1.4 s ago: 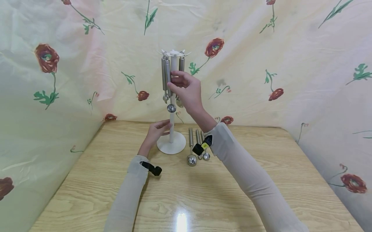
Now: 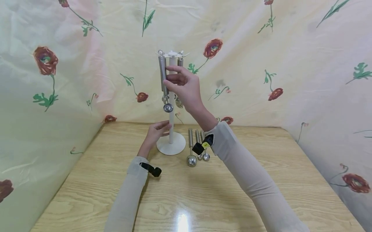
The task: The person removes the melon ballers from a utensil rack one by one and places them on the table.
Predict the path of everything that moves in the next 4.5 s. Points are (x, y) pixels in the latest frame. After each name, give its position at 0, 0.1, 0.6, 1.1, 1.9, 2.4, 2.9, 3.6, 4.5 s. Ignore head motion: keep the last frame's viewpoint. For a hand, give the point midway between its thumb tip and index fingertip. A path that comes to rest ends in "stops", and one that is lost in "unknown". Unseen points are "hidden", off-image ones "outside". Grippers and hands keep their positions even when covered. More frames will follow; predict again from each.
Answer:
steel melon baller with round scoop: (164, 81) (165, 81) (176, 96) (200, 115) (215, 131) (214, 136) (213, 140) (211, 142) (210, 144)
right hand: (171, 74) (171, 75) (182, 90) (206, 107) (222, 125) (221, 129) (219, 132) (218, 135) (216, 138)

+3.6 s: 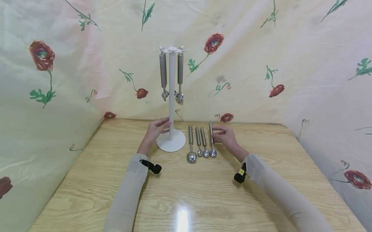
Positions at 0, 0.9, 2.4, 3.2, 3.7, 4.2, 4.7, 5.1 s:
right hand: (218, 132) (216, 135) (216, 135) (212, 101) (201, 84) (192, 75) (186, 74) (186, 74)

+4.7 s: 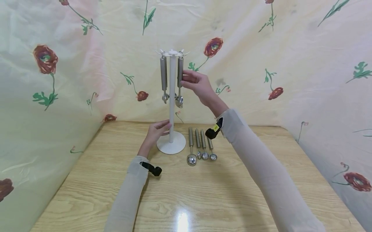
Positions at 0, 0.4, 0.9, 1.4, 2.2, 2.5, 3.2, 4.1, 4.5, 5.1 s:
steel melon baller with large scoop: (180, 81) (180, 82) (182, 83) (182, 83) (183, 80) (187, 79) (201, 93) (220, 118) (223, 127) (223, 135)
right hand: (186, 77) (186, 77) (187, 77) (187, 78) (189, 74) (193, 73) (207, 87) (226, 113) (229, 121) (228, 128)

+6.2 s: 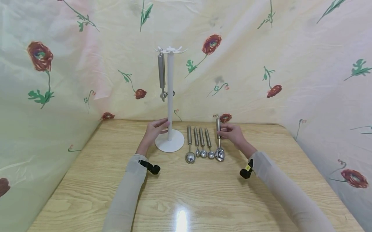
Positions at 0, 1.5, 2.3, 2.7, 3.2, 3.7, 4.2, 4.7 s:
right hand: (224, 130) (220, 134) (220, 135) (220, 135) (221, 132) (220, 129) (217, 121) (210, 108)

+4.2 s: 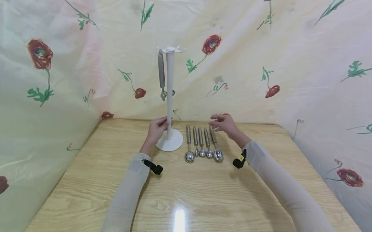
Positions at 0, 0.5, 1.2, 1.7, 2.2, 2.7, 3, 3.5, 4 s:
right hand: (216, 120) (210, 108) (194, 89) (187, 83) (178, 79) (174, 78) stops

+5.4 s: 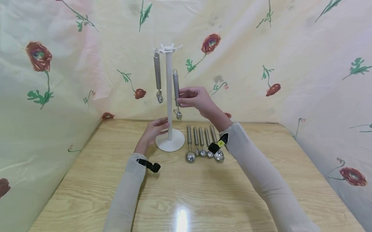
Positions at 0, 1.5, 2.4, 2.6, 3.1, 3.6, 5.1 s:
steel melon baller with small oval scoop: (177, 94) (221, 128) (223, 137) (223, 138) (222, 139) stops
right hand: (183, 96) (227, 128) (229, 136) stops

